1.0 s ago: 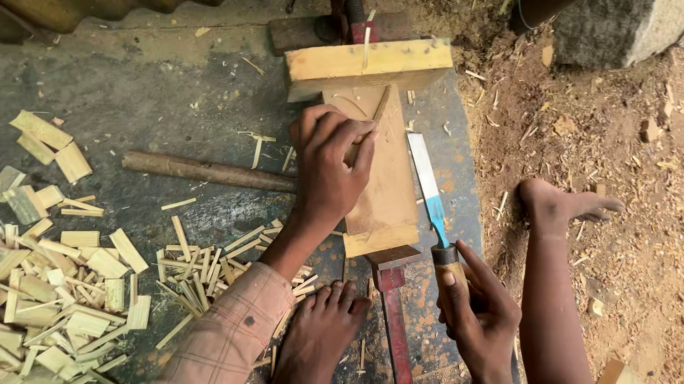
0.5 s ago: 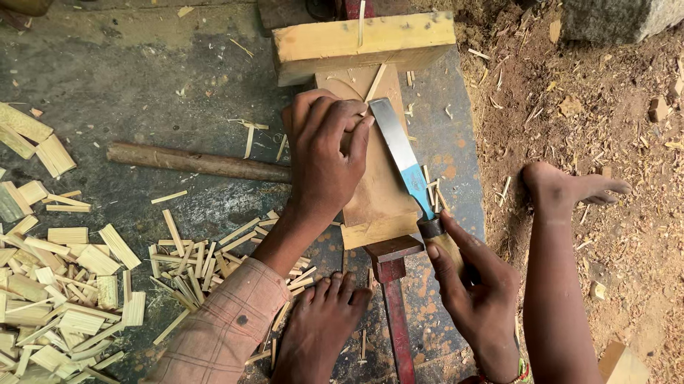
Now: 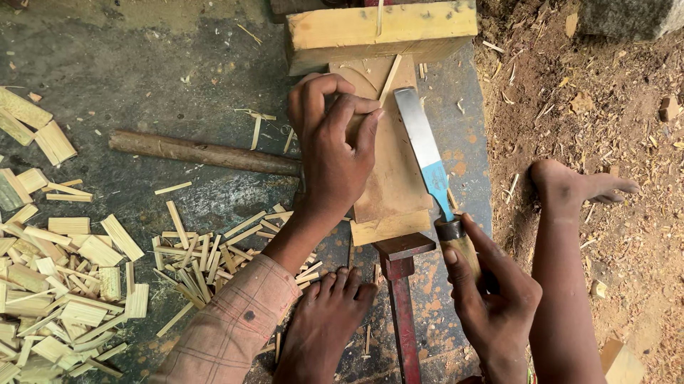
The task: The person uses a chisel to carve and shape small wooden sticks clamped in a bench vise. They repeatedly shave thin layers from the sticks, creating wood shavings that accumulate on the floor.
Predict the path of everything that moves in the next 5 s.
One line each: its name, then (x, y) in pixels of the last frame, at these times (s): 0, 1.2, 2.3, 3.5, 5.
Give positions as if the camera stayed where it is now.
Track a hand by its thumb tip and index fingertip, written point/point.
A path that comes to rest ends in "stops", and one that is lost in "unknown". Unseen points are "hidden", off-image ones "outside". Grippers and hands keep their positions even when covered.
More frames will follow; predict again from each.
blue chisel with wooden handle: (440, 194) (430, 196) (431, 194) (430, 252) (450, 269)
thin wooden stick: (389, 82) (391, 71) (408, 61) (417, 75) (420, 105)
left hand: (378, 112)/(371, 107) (380, 107)/(374, 100) (385, 103)/(380, 92) (397, 120)/(411, 96) (393, 121)/(391, 112)
right hand: (450, 248)/(469, 215) (440, 252)/(457, 215) (436, 250)/(451, 215) outside/(622, 164) (683, 207)/(642, 217)

